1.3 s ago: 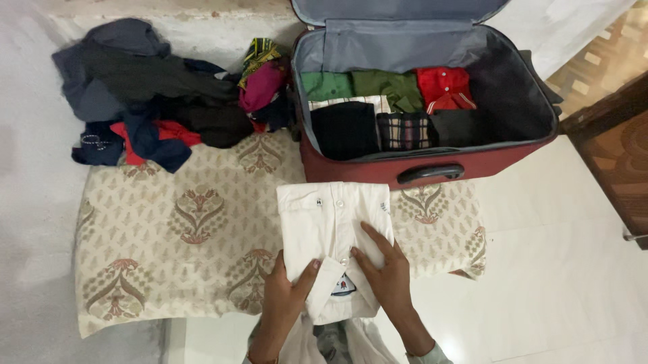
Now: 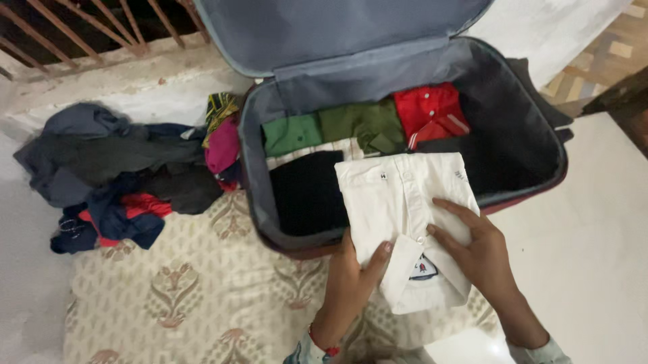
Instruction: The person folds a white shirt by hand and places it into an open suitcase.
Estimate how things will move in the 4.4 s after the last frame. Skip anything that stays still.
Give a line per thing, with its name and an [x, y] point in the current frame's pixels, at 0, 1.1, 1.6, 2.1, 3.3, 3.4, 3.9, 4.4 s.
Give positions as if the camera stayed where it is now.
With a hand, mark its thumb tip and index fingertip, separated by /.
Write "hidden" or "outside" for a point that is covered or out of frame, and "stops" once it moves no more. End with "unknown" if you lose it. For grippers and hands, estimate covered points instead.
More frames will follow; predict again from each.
folded white shirt: [409, 227] [429, 126] [422, 119] [442, 123] stops
left hand: [386, 245]/[371, 229] [412, 142]/[385, 144] [409, 133]/[380, 127] [420, 141]/[402, 123] [397, 200]/[375, 180] [395, 205]/[373, 189] [363, 268]/[334, 246] [301, 320]/[275, 299]
right hand: [429, 230]/[436, 200] [446, 126]/[442, 109] [444, 123]/[440, 101] [414, 142]/[419, 116] [420, 195]/[423, 168] [414, 202]/[418, 174] [368, 259]/[366, 221] [311, 311]/[306, 271]

